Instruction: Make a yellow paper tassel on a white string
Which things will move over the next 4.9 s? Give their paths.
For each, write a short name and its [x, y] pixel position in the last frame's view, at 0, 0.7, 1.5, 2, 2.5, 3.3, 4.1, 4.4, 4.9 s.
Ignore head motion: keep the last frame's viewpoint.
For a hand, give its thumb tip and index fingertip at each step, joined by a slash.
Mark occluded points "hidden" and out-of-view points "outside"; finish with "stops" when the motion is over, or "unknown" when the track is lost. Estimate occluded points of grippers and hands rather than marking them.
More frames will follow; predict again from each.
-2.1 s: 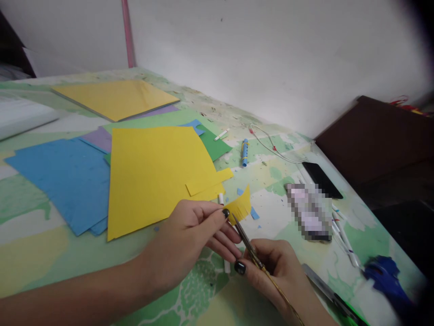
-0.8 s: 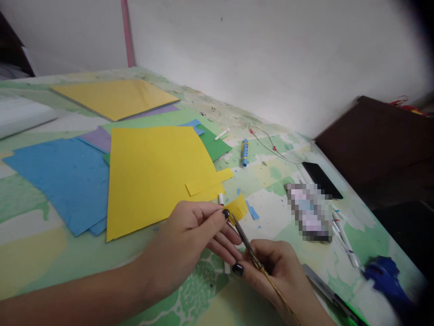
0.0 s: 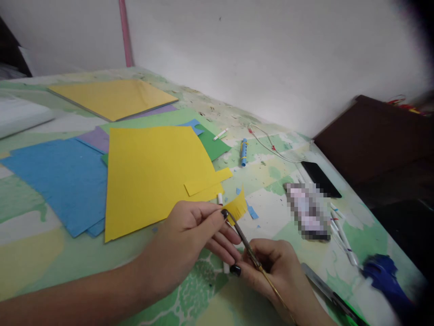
fringed yellow paper strip: [237, 206] [238, 206] [233, 202] [230, 201] [247, 235] [247, 236] [249, 231] [244, 240] [220, 264]
gold-handled scissors: [254, 257] [255, 258] [253, 257] [273, 235] [281, 231] [288, 234] [287, 238] [285, 242] [277, 237]
left hand: [231, 212]/[240, 240] [230, 212]/[241, 240] [226, 207]/[235, 233] [228, 202]/[230, 229] [239, 237]/[241, 244] [234, 235]/[235, 238] [239, 228]/[241, 225] [238, 222]/[237, 243] [245, 238]/[237, 244]
right hand: [230, 267]/[260, 276] [228, 270]/[260, 278] [235, 277]/[258, 279] [255, 228]/[260, 252] [254, 232]/[261, 236] [258, 232]/[270, 232] [253, 237]/[268, 241] [249, 244]/[264, 247] [250, 234]/[260, 238]

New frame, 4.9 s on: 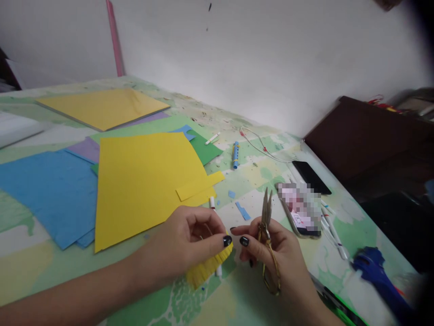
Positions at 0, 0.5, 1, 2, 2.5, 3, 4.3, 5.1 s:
fringed yellow paper strip: [209, 265] [227, 255] [215, 261] [210, 228] stops
gold-handled scissors: [265, 235] [262, 243] [263, 246] [250, 260] [249, 260] stops
left hand: [233, 239]/[226, 245] [226, 253]/[218, 259] [229, 238]/[226, 247] [218, 208]/[215, 214] [219, 209]/[215, 216] [218, 209]/[216, 213] [218, 211]/[217, 214] [221, 211]/[219, 214]
right hand: [239, 235]/[250, 238] [232, 264]/[248, 250] [235, 257]/[248, 251] [241, 283]/[248, 287] [237, 279]/[247, 284] [229, 282]/[245, 280] [226, 285]/[247, 279] [223, 285]/[247, 279]

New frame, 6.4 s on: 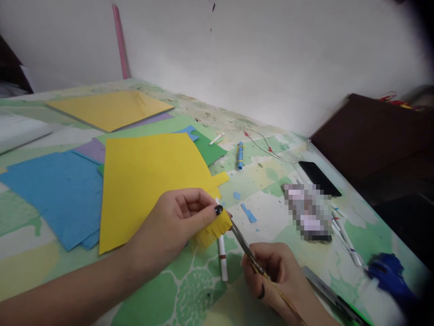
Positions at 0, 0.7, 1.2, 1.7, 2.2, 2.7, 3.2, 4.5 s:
right hand: [244, 292]/[260, 293] [230, 296]/[256, 292] [230, 295]/[255, 291] [227, 290]/[254, 290] [227, 291]/[255, 291] [227, 288]/[254, 289] [232, 290]/[260, 288] [231, 289]/[256, 291]

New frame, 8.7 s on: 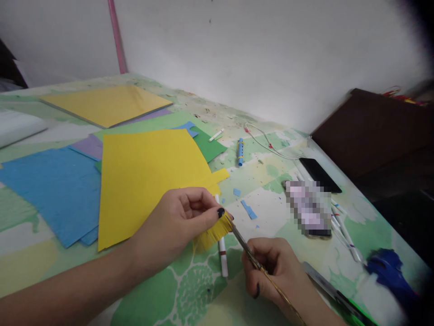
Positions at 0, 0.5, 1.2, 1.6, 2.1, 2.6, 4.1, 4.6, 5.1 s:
right hand: [229, 282]/[255, 284] [231, 284]/[256, 284] [238, 281]/[253, 281] [234, 282]/[255, 282] [238, 287]/[259, 284] [233, 292]/[261, 287] [233, 282]/[256, 284] stops

